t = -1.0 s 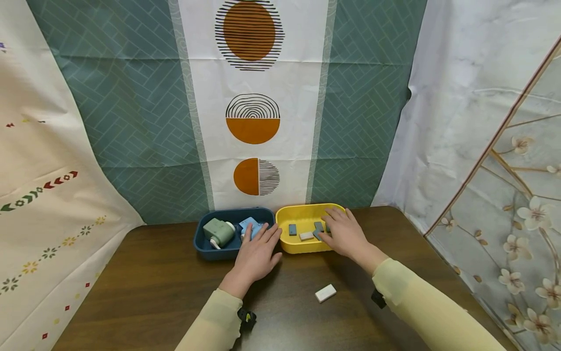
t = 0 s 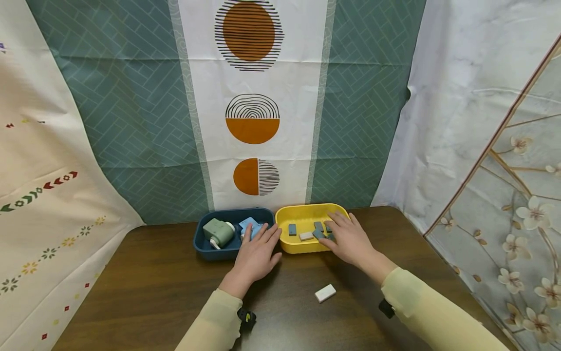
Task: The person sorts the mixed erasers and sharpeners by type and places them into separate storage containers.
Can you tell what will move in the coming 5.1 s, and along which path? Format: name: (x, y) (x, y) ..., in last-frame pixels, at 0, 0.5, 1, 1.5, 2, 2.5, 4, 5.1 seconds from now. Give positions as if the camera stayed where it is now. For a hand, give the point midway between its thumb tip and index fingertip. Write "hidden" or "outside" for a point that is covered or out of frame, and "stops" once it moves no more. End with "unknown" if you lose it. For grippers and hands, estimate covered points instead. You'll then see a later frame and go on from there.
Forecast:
right hand: (320, 233) (321, 239) (323, 246) (323, 254) (322, 265) (320, 275) (327, 295) (322, 292)

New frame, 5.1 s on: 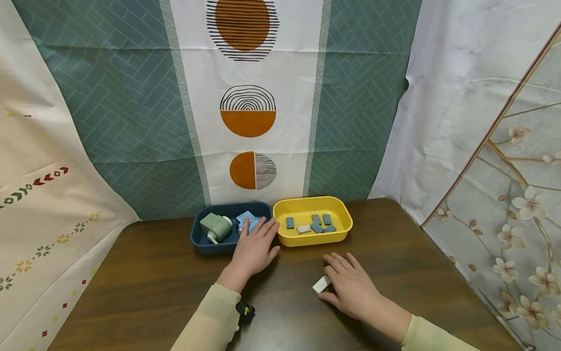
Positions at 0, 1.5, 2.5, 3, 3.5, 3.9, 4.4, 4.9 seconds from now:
white rectangular eraser: (322, 284) (321, 285) (321, 270) (320, 254) (320, 245) (320, 238) (316, 229) (312, 221)
right hand: (320, 285) (318, 287) (319, 272) (319, 256) (318, 246) (318, 240) (315, 230) (311, 224)

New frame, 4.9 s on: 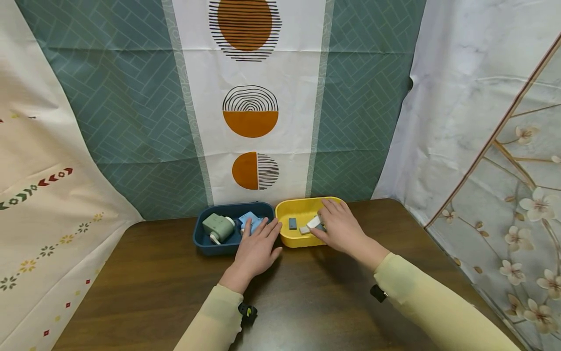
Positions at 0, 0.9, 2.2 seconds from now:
white rectangular eraser: (315, 222) (311, 212) (310, 211)
right hand: (313, 224) (310, 213) (310, 212)

